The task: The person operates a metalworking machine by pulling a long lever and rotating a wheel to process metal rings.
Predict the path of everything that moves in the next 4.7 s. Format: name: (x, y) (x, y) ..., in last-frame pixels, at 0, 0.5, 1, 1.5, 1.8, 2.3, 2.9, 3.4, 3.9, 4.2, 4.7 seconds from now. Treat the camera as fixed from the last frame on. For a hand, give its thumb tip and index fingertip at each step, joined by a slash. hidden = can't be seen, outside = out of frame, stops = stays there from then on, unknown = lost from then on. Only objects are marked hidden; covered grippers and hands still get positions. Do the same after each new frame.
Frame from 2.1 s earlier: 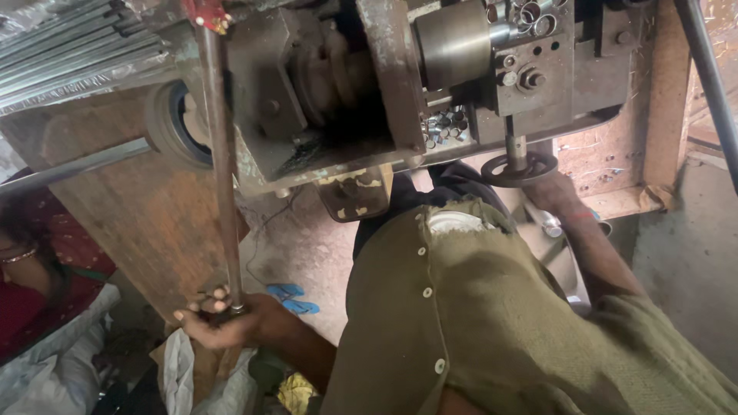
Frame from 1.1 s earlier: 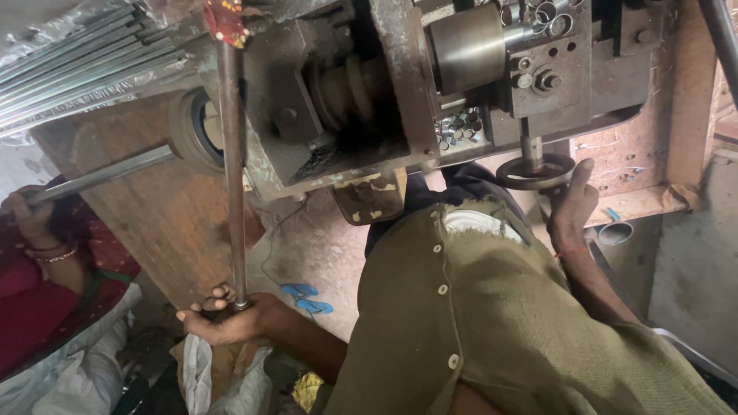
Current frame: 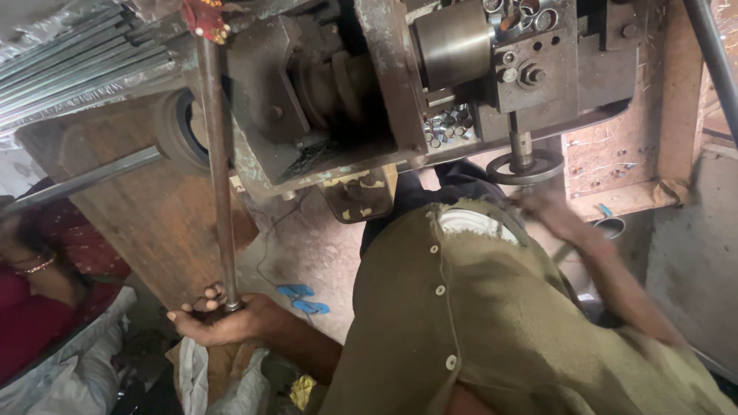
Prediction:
left hand: (200, 296)/(174, 311) (205, 294)/(175, 314) (181, 326)/(172, 312) (178, 321)/(177, 309) (204, 293)/(172, 313) (197, 296)/(169, 308) (182, 324)/(170, 318) (174, 322)/(170, 317) (176, 326)/(177, 305) (201, 294)/(172, 312) (201, 292)/(171, 313)
right hand: (518, 196)/(514, 199) (495, 189)/(497, 176) (521, 178)/(515, 177) (589, 154)/(553, 187) (572, 156)/(549, 194) (538, 189)/(536, 201) (504, 188)/(504, 176) (547, 168)/(533, 162) (586, 156)/(555, 190) (549, 170)/(537, 175) (517, 200)/(512, 203)

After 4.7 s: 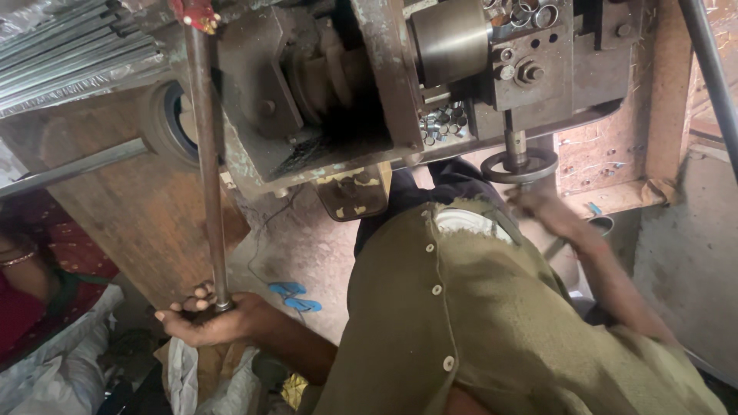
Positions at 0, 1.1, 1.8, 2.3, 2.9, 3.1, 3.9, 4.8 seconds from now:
left hand: (193, 290)/(163, 312) (163, 324)/(165, 317) (194, 300)/(160, 318) (190, 292)/(159, 308) (195, 295)/(162, 310) (189, 307)/(157, 318) (191, 300)/(160, 310) (204, 287)/(175, 309)
right hand: (513, 196)/(507, 199) (558, 164)/(528, 169) (554, 160)/(531, 180) (522, 193)/(511, 194) (515, 182)/(506, 179) (510, 167)/(506, 156) (582, 153)/(545, 183) (492, 175)/(487, 170)

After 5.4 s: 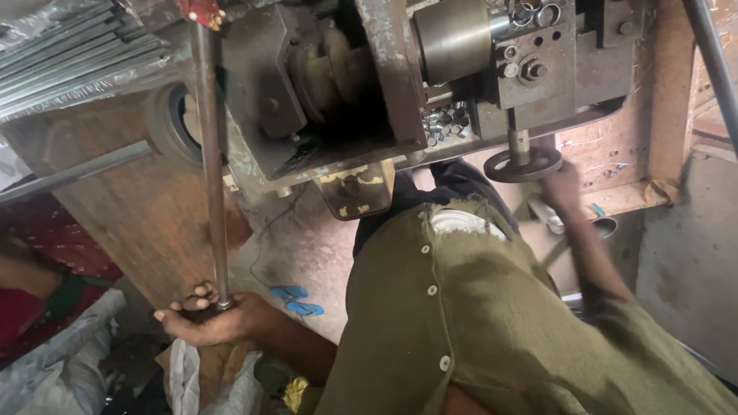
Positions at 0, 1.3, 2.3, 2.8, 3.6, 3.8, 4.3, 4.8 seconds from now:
left hand: (189, 302)/(157, 307) (191, 298)/(160, 310) (191, 303)/(161, 309) (191, 290)/(161, 311) (197, 296)/(168, 308) (191, 290)/(161, 308) (204, 290)/(170, 312) (171, 320)/(165, 312)
right hand: (537, 162)/(533, 155) (481, 179)/(483, 171) (544, 173)/(537, 164) (574, 159)/(536, 157) (480, 177)/(485, 170) (540, 177)/(533, 181) (501, 174)/(501, 170) (494, 188)/(494, 185)

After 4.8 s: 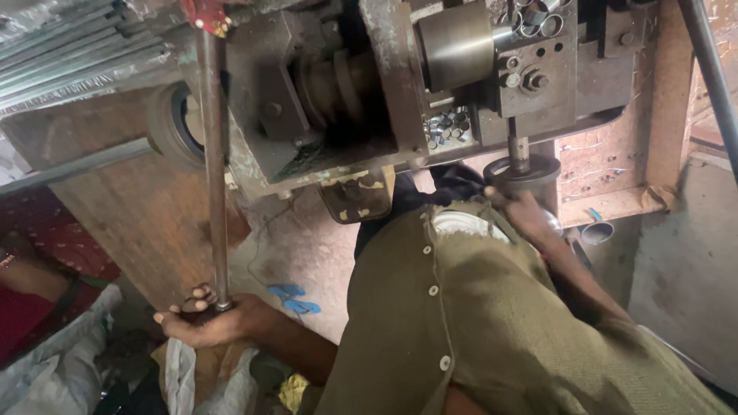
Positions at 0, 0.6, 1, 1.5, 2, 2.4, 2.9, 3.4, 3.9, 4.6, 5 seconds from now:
left hand: (169, 320)/(162, 312) (171, 322)/(167, 305) (192, 297)/(169, 303) (188, 295)/(157, 303) (188, 311)/(162, 313) (194, 304)/(166, 310) (190, 294)/(161, 308) (199, 288)/(169, 308) (195, 288)/(162, 311) (176, 318)/(157, 316) (173, 319)/(170, 305)
right hand: (493, 189)/(493, 186) (581, 158)/(546, 190) (517, 178)/(517, 180) (501, 197)/(500, 199) (497, 191)/(498, 184) (506, 180)/(501, 183) (584, 157)/(544, 184) (521, 174)/(512, 185) (500, 198)/(494, 198) (527, 169)/(521, 159) (565, 162)/(532, 160)

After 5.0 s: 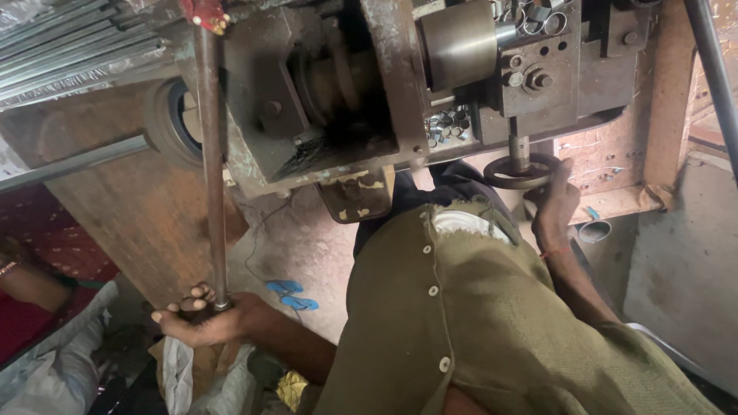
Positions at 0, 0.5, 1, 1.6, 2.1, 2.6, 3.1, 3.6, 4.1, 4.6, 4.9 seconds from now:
left hand: (174, 319)/(171, 305) (162, 327)/(175, 307) (174, 308)/(143, 325) (202, 303)/(176, 312) (160, 323)/(181, 309) (186, 318)/(168, 310) (166, 326)/(179, 305) (195, 307)/(171, 308) (193, 299)/(159, 317) (202, 292)/(166, 319) (166, 325)/(172, 310)
right hand: (569, 163)/(535, 160) (579, 159)/(544, 180) (530, 178)/(528, 177) (487, 184)/(492, 179) (530, 191)/(519, 189) (539, 174)/(522, 171) (588, 162)/(547, 189) (521, 180)/(520, 193) (500, 202)/(489, 209) (478, 189)/(482, 180) (511, 173)/(518, 161)

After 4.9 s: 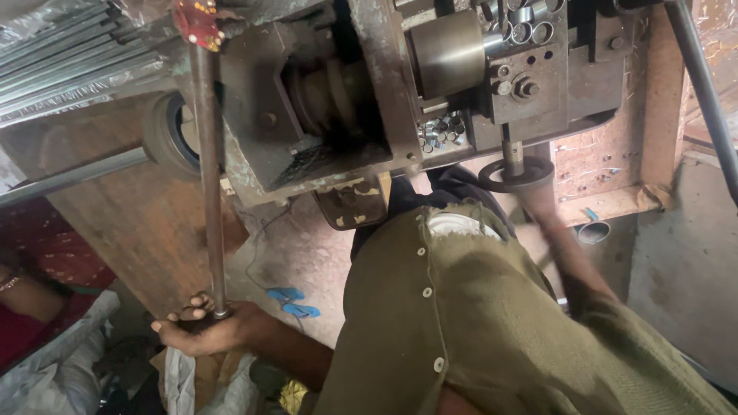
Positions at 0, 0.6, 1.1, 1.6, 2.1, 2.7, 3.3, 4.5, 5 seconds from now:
left hand: (163, 332)/(170, 317) (195, 305)/(167, 316) (193, 298)/(163, 315) (194, 297)/(163, 320) (202, 295)/(167, 322) (192, 298)/(159, 317) (189, 304)/(159, 317) (193, 303)/(159, 321) (184, 319)/(159, 318)
right hand: (505, 176)/(512, 164) (576, 160)/(540, 189) (522, 183)/(520, 179) (497, 205)/(494, 201) (489, 198)/(491, 191) (547, 173)/(525, 172) (571, 160)/(539, 188) (492, 196)/(490, 182) (526, 178)/(515, 179)

